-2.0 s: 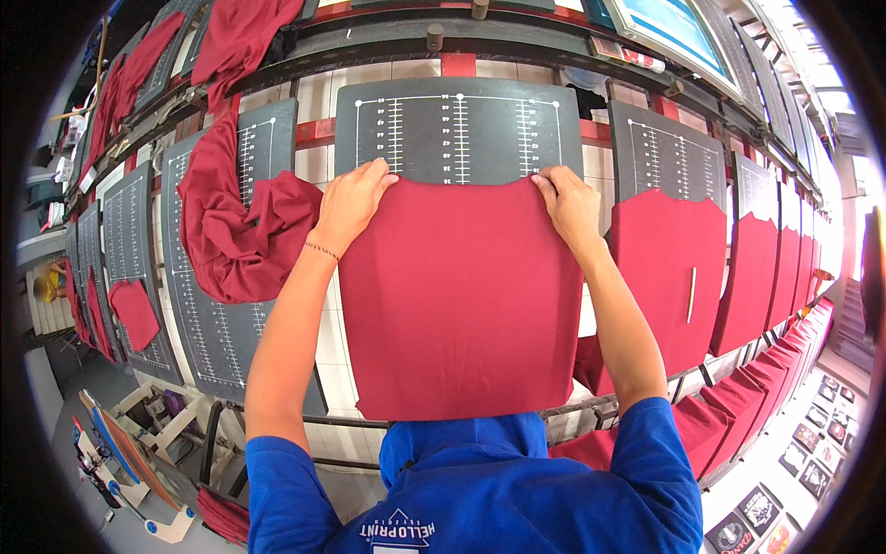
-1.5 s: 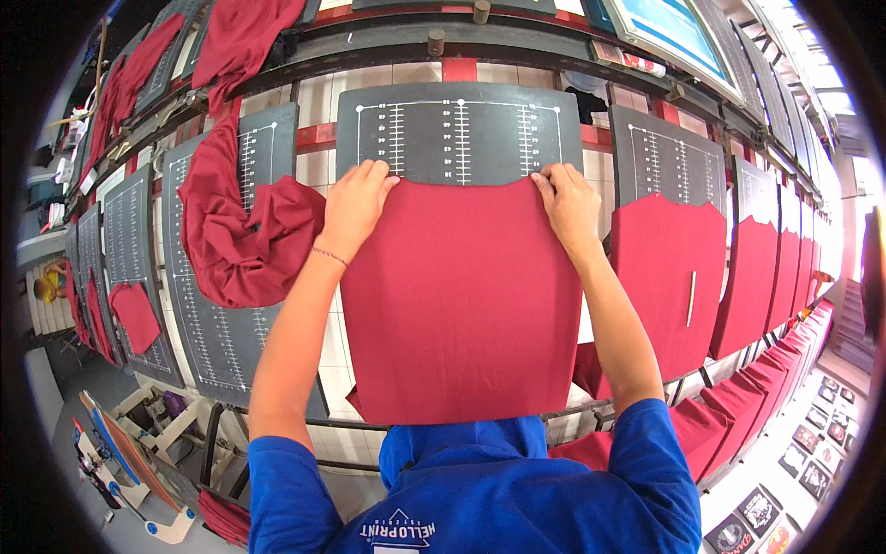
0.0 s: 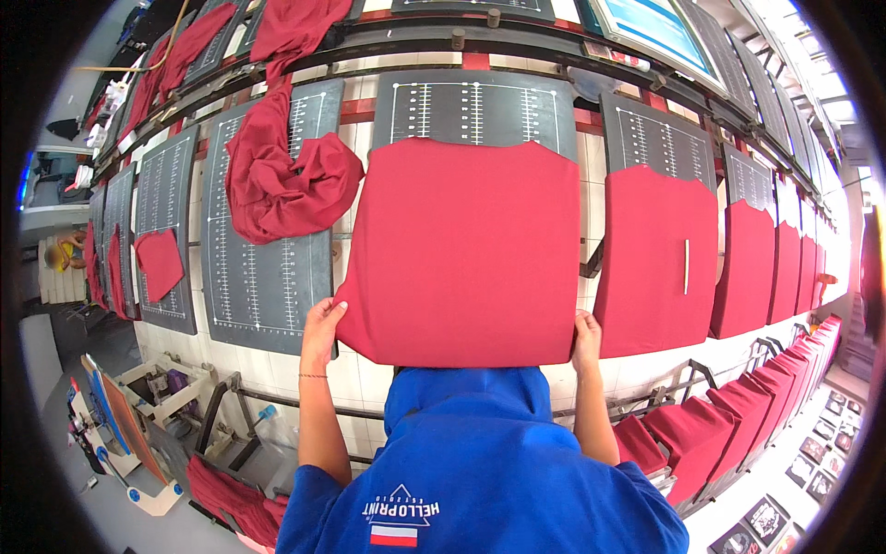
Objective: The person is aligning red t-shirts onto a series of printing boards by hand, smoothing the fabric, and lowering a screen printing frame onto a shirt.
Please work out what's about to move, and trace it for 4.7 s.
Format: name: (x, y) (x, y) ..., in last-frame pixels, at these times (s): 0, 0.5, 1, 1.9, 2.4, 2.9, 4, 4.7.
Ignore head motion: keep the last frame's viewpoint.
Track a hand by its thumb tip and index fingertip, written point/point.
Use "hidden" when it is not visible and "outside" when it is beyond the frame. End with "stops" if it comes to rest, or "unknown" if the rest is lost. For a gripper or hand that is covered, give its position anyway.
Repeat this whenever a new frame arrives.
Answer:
left hand: (342, 304)/(343, 304) (329, 307)/(328, 305) (318, 306)/(318, 304) (368, 320)/(386, 320) (362, 321)/(377, 318) (360, 330)/(372, 328) (433, 339)/(405, 310) (521, 363)/(528, 325)
right hand: (578, 314)/(572, 312) (610, 309)/(606, 311) (616, 310)/(613, 313) (573, 326)/(555, 319) (553, 308)/(568, 284) (457, 353)/(440, 318) (496, 195)/(506, 160) (526, 165)/(546, 134)

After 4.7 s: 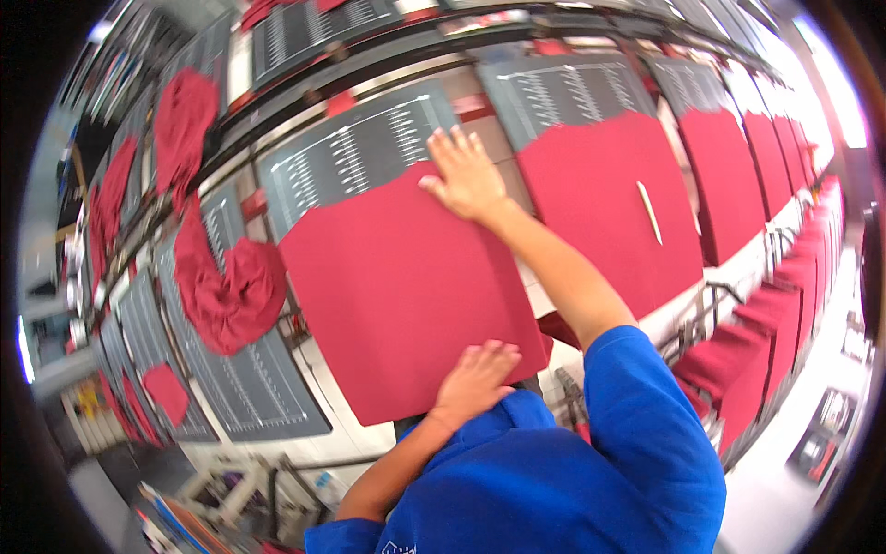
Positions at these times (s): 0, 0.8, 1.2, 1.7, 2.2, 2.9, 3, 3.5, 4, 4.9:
red t-shirt: (408, 294) (392, 217) (392, 217) (392, 217) (392, 217) (392, 217) (392, 217) (392, 217) (392, 217) (463, 410)
screen printing frame: hidden (648, 449) (647, 445) (649, 448) (691, 367) (413, 319) (406, 301) (391, 290) (400, 284) (396, 278)
left hand: (507, 386)/(500, 345) (475, 319)/(494, 300) (669, 357)/(677, 351) (704, 368)/(691, 350) (620, 263)/(600, 267) (343, 407)/(361, 408) (342, 405)/(360, 403) (332, 395)/(347, 391) (335, 394)/(347, 390) (371, 427)/(382, 408)
right hand: (427, 189)/(435, 145) (571, 433)/(570, 427) (576, 454)/(576, 448) (578, 470)/(582, 457) (631, 457)/(630, 440) (568, 291)/(561, 306) (567, 283)/(561, 299) (553, 274)/(546, 289) (547, 270)/(538, 275) (561, 374)/(538, 367)

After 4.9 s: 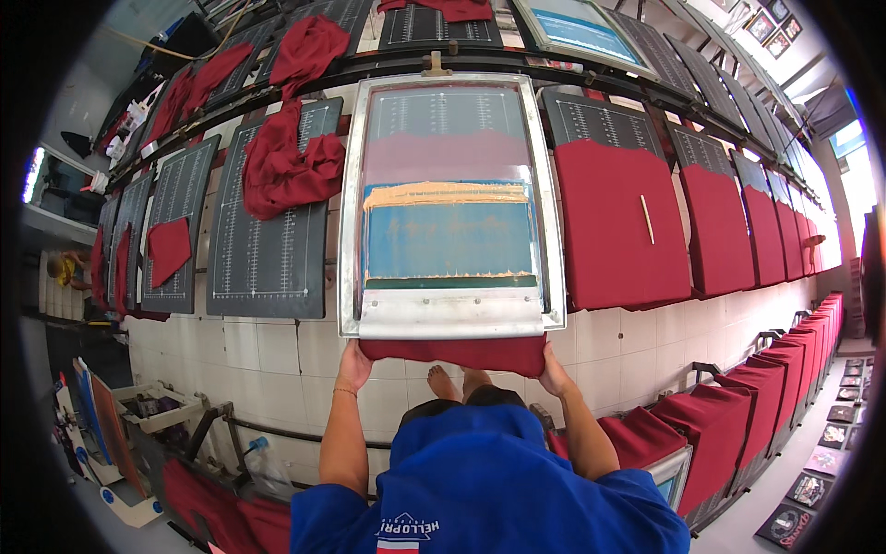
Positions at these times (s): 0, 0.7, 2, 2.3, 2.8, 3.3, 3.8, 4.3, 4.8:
red t-shirt: (450, 350) (448, 382) (406, 150) stops
red t-shirt: (289, 166) (289, 166) (267, 176) (252, 212) (183, 204) (178, 122) (89, 101) (150, 218) (197, 137)
left hand: (357, 333)/(374, 325) (340, 439)/(348, 434) (235, 228)/(238, 221) (217, 262)/(218, 249) (144, 173)/(148, 165) (90, 104)/(95, 104) unknown
right hand: (550, 341)/(528, 340) (573, 415)/(569, 418) (295, 247)/(305, 220) (279, 245)/(286, 231) (189, 229)/(214, 195) outside (156, 40)/outside (124, 179)/(126, 170) outside

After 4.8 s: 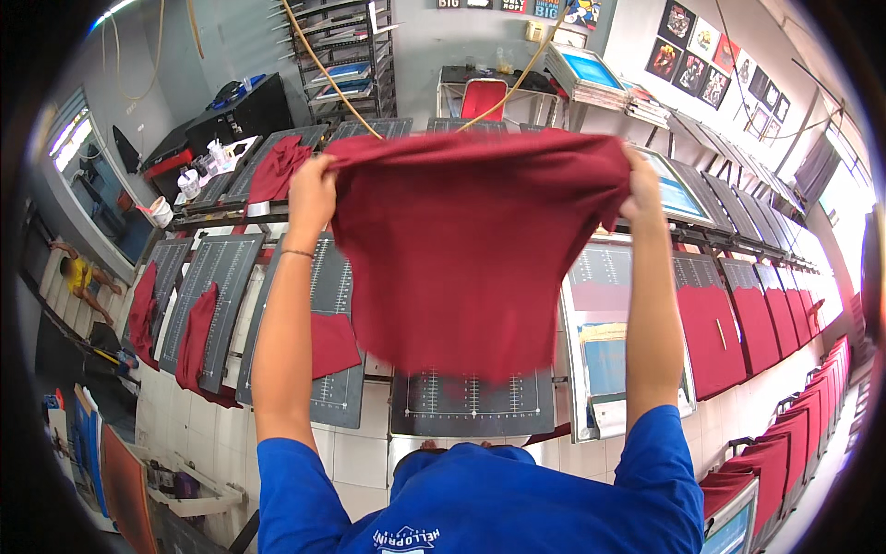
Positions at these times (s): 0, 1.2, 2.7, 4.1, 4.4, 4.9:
red t-shirt: (464, 249) (465, 382) (473, 357) (471, 367) (472, 371) (468, 364)
left hand: (326, 175)/(325, 168) (367, 474)/(364, 470) (432, 295)/(430, 290) (385, 391)/(401, 401) (386, 402)/(400, 411) (386, 368)/(389, 369)
right hand: (620, 147)/(606, 143) (564, 493)/(557, 496) (520, 299)/(524, 294) (560, 394)/(554, 394) (561, 427)/(542, 427) (562, 401)/(540, 405)

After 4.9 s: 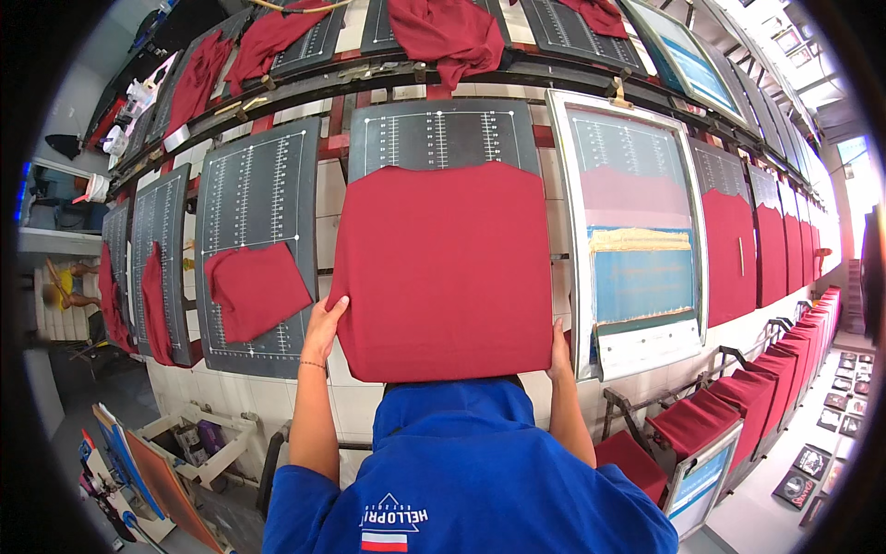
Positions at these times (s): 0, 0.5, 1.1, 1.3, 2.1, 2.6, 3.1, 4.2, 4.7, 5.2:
left hand: (344, 295)/(350, 291) (345, 270)/(353, 272) (340, 221)/(360, 227) (341, 207)/(350, 209) (325, 202)/(324, 208) (324, 207)/(320, 208) (358, 336)/(379, 340) (343, 342)/(360, 337) (343, 343)/(359, 339) (345, 381)/(355, 382)
right hand: (562, 317)/(536, 317) (552, 250)/(538, 254) (554, 191)/(531, 202) (541, 195)/(539, 202) (561, 190)/(570, 188) (556, 186)/(565, 181) (545, 346)/(524, 343) (560, 351)/(543, 343) (541, 373)/(544, 370) (438, 293)/(431, 257)

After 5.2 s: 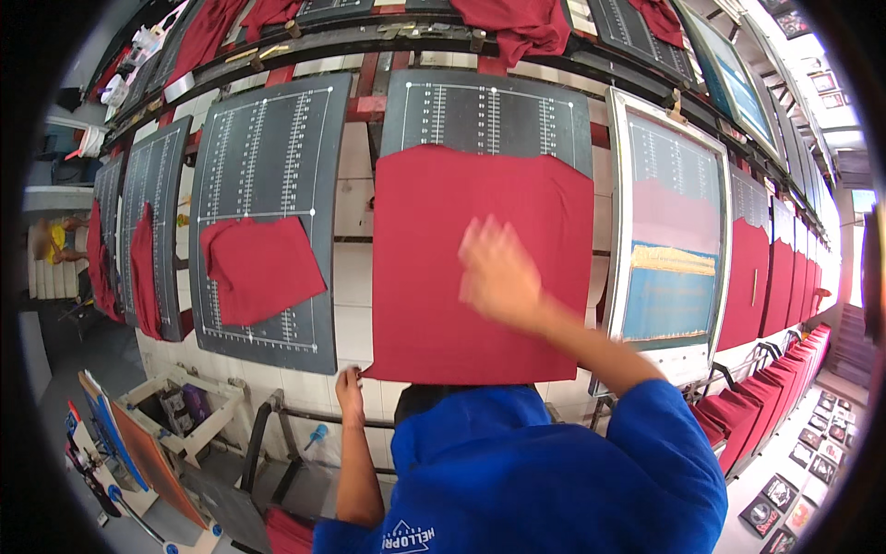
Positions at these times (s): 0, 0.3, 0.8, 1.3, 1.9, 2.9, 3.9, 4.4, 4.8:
red t-shirt: (479, 266) (482, 264) (479, 267) (491, 266) (491, 259) (483, 276) (437, 280) stops
red t-shirt: (260, 267) (260, 267) (260, 267) (260, 267) (260, 267) (260, 267) (245, 266) (265, 297) (277, 296)
left hand: (348, 365)/(359, 365) (372, 392)/(382, 394) (385, 418)/(380, 416) (444, 361)/(419, 328) (541, 332)/(545, 290) (392, 382)/(385, 356) (224, 306)/(225, 307) (251, 308)/(257, 311) (270, 319)/(280, 314)
right hand: (472, 290)/(470, 250) (459, 228)/(462, 183) (417, 185)/(434, 138) (513, 197)/(535, 163) (562, 220)/(586, 193) (454, 336)/(485, 302) (229, 287)/(240, 282) (268, 329)/(277, 324) (281, 297)/(297, 291)

